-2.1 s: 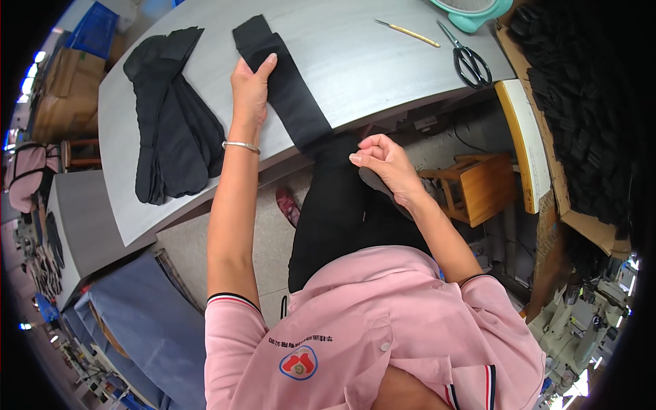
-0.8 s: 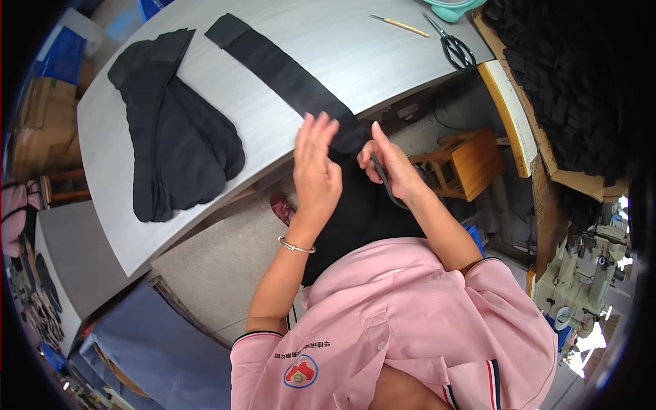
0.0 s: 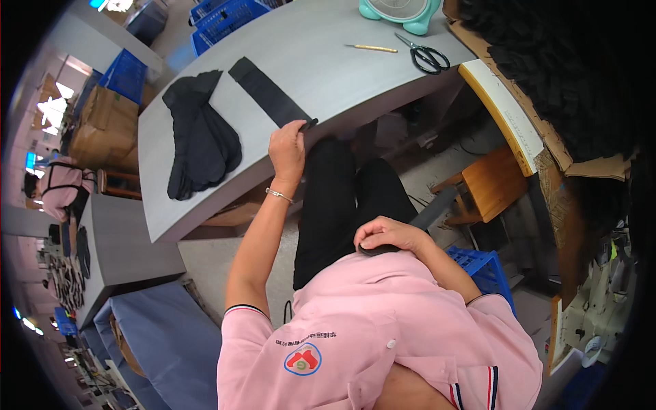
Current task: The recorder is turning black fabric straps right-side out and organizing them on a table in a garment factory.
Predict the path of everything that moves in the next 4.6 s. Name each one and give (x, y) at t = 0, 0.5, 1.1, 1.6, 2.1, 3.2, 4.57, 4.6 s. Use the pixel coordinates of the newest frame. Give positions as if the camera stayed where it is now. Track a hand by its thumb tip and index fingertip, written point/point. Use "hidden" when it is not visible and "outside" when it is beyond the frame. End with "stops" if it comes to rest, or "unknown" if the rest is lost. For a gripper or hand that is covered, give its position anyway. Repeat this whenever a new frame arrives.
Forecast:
black fabric strap: (275, 99) (265, 97) (266, 102) (269, 103) (275, 103) (271, 108) (265, 114) (265, 115)
long flat grey turning stick: (422, 220) (405, 225) (366, 177) (367, 176) (361, 159) (353, 139) (350, 167) (350, 168)
left hand: (299, 132)/(302, 123) (295, 124)/(286, 130) (285, 133)/(283, 131) (292, 130)/(287, 137) (293, 136)/(287, 146) (293, 154)/(299, 152) (296, 157)/(297, 157) (295, 156)/(295, 156)
right hand: (363, 246)/(362, 250) (365, 202)/(363, 199) (329, 155)/(327, 152) (325, 154)/(323, 149) (310, 146)/(307, 141) (307, 152)/(303, 141) (306, 163)/(310, 157) (306, 164)/(310, 158)

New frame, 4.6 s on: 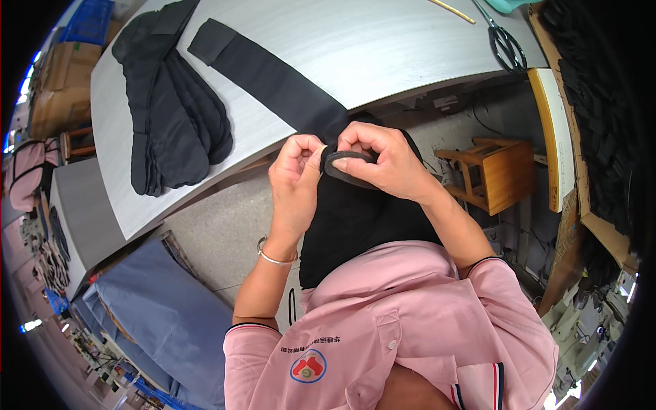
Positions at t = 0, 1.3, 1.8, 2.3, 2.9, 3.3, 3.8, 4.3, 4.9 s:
black fabric strap: (282, 89) (270, 4) stops
long flat grey turning stick: (405, 190) (409, 204) (412, 216) (426, 225) (425, 232) (397, 126) (337, 111) (421, 235) (428, 212)
stack of black fabric straps: (145, 90) (145, 90) (152, 95) (169, 71) (174, 76) (159, 76) (195, 70) (221, 71) (238, 70)
left hand: (320, 149)/(321, 148) (145, 111)/(133, 115) (150, 108)/(144, 116) (156, 53)/(170, 55) (147, 52)/(162, 52) (136, 55)/(149, 54) (188, 61)/(193, 55) (209, 60)/(186, 63) (213, 59)/(184, 47)
right hand: (340, 168)/(345, 158) (374, 176)/(376, 172) (377, 189)/(379, 184) (397, 194)/(398, 190) (394, 197)/(395, 192) (268, 114)/(277, 103) (231, 185)/(233, 170) (366, 224)/(368, 217) (386, 205)/(381, 200)

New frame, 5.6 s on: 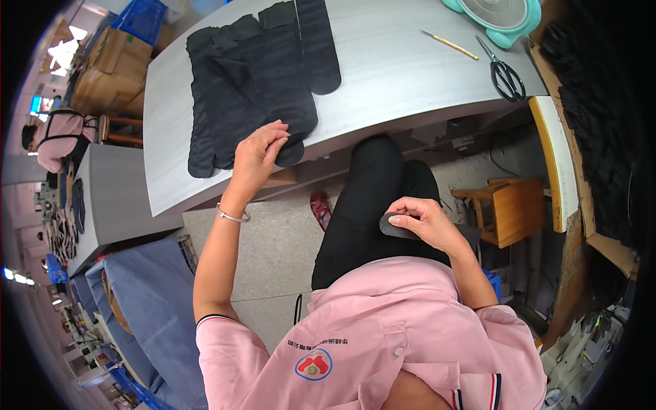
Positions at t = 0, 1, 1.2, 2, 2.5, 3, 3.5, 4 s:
long flat grey turning stick: (433, 232) (437, 217) (433, 218) (432, 184) (417, 185) (415, 194) (417, 189) (426, 191)
black fabric strap: (287, 87) (325, 83) (328, 87) (338, 91) (342, 96) (341, 102) (343, 104) (343, 107)
left hand: (288, 146)/(286, 136) (349, 134)/(346, 129) (355, 137)/(347, 136) (357, 146)/(351, 150) (360, 158)/(362, 161) (361, 161)/(360, 161) (367, 162)/(363, 161) (371, 171)/(371, 170)
right hand: (393, 220)/(390, 216) (406, 185)/(403, 182) (402, 186)/(399, 183) (376, 166)/(378, 135) (378, 166)/(380, 153) (380, 173)/(381, 156) (378, 175)/(382, 164) (384, 175)/(388, 164)

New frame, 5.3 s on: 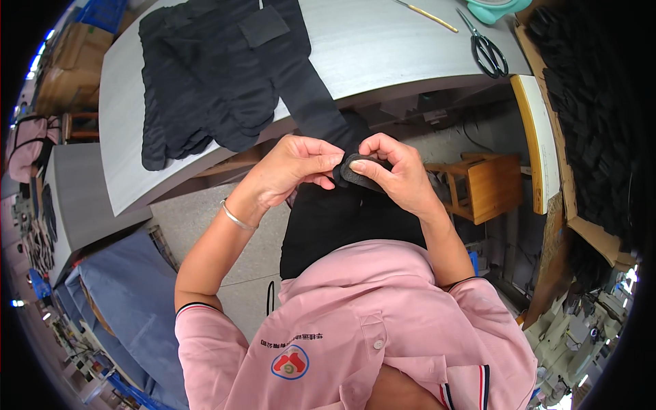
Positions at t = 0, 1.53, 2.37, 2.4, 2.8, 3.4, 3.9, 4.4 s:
long flat grey turning stick: (400, 192) (408, 210) (418, 216) (419, 215) (412, 202) (401, 198) (394, 206) (394, 203)
black fabric strap: (304, 92) (316, 99) (314, 109) (314, 108) (314, 108) (331, 108) stops
left hand: (339, 158)/(344, 162) (344, 167)/(339, 166) (365, 175)/(363, 172) (365, 174)/(363, 170) (370, 171)/(364, 157) (384, 147)/(393, 150) (392, 167)/(397, 169) (389, 157)/(396, 161)
right hand: (354, 165)/(361, 158) (354, 171)/(365, 166) (375, 172)/(380, 156) (375, 171)/(380, 155) (378, 165)/(383, 162) (393, 159)/(400, 158) (388, 169)/(391, 154) (382, 161)/(388, 154)

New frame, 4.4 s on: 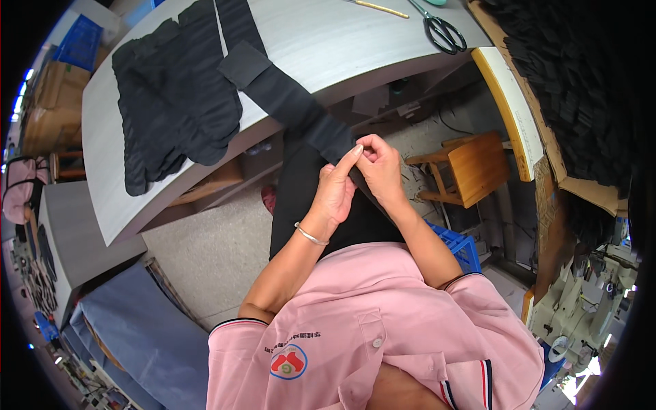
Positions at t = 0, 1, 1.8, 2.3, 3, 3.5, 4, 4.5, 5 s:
long flat grey turning stick: (371, 195) (360, 186) (372, 184) (381, 149) (385, 149) (377, 116) (376, 147) (363, 139) (363, 136)
black fabric strap: (293, 108) (293, 103) (302, 99) (306, 80) (302, 81) (328, 48) (323, 76) (309, 77) (310, 79)
left hand: (357, 149)/(366, 152) (333, 141)/(351, 145) (337, 134)/(359, 137) (354, 93)/(364, 94) (307, 60)/(324, 64) (323, 60)/(310, 60) (348, 99)/(364, 105) (333, 97)/(351, 105) (339, 96)/(354, 102)
right hand: (352, 156)/(358, 148) (356, 192)/(358, 161) (366, 189)/(356, 161) (372, 153)/(365, 132) (375, 161)/(374, 138) (362, 135)/(363, 108) (373, 168)/(364, 131) (356, 143)/(350, 130) (368, 151)/(351, 123)

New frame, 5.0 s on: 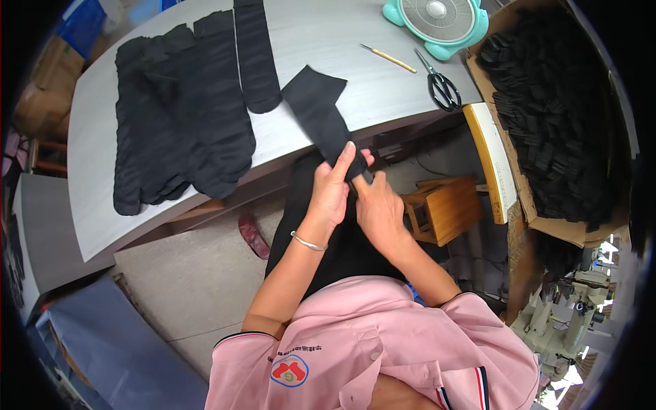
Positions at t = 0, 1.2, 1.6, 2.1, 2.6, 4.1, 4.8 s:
long flat grey turning stick: (364, 182) (362, 193) (362, 186) (366, 185) (360, 189) (353, 190) (350, 198)
black fabric strap: (323, 121) (327, 130) (328, 128) (327, 119) (315, 128) (324, 127) (332, 135)
left hand: (352, 145)/(362, 150) (345, 145)/(360, 149) (347, 146)/(360, 156) (351, 149)/(365, 156) (336, 143)/(343, 141) (340, 148)/(355, 155) (356, 163)/(362, 166)
right hand: (366, 197)/(355, 169) (364, 204)/(350, 171) (354, 186)/(350, 175) (352, 172)/(350, 165) (360, 198)/(354, 177) (359, 219)/(353, 184) (371, 198)/(375, 179)

